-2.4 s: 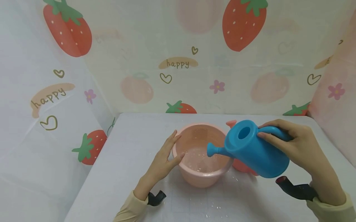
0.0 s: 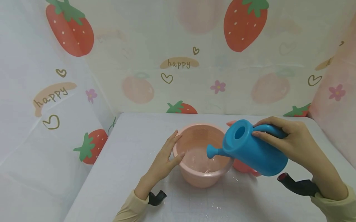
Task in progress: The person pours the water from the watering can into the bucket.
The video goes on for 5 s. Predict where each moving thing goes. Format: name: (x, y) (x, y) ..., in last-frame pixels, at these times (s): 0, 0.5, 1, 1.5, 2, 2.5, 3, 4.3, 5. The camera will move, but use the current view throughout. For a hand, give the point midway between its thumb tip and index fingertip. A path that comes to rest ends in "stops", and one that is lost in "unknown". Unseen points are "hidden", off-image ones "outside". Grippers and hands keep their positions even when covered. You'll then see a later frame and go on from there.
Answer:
right hand: (248, 130) (247, 130) (246, 129) (245, 129) (244, 129) (242, 130) (240, 130) stops

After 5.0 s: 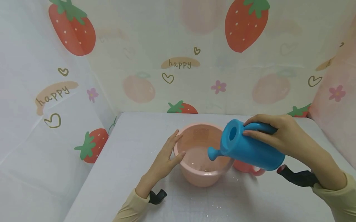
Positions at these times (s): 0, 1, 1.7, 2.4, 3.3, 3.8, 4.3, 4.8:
blue watering can: (253, 145) (258, 145) (263, 146) (270, 146) (273, 150) stops
right hand: (239, 129) (245, 128) (252, 127) (259, 126) (269, 131) (272, 135) (276, 135) (277, 136)

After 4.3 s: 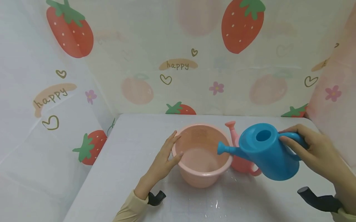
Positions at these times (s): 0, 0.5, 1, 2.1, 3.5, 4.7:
blue watering can: (269, 152) (269, 152) (268, 149) (277, 136) (288, 131) (287, 136)
right hand: (272, 135) (274, 136) (278, 134) (291, 128) (303, 131) (299, 138)

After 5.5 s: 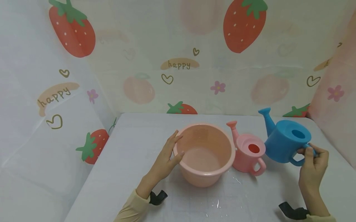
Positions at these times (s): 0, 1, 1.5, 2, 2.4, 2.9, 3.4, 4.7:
blue watering can: (287, 142) (283, 147) (281, 148) (279, 149) stops
right hand: (298, 142) (292, 148) (288, 149) (286, 150) stops

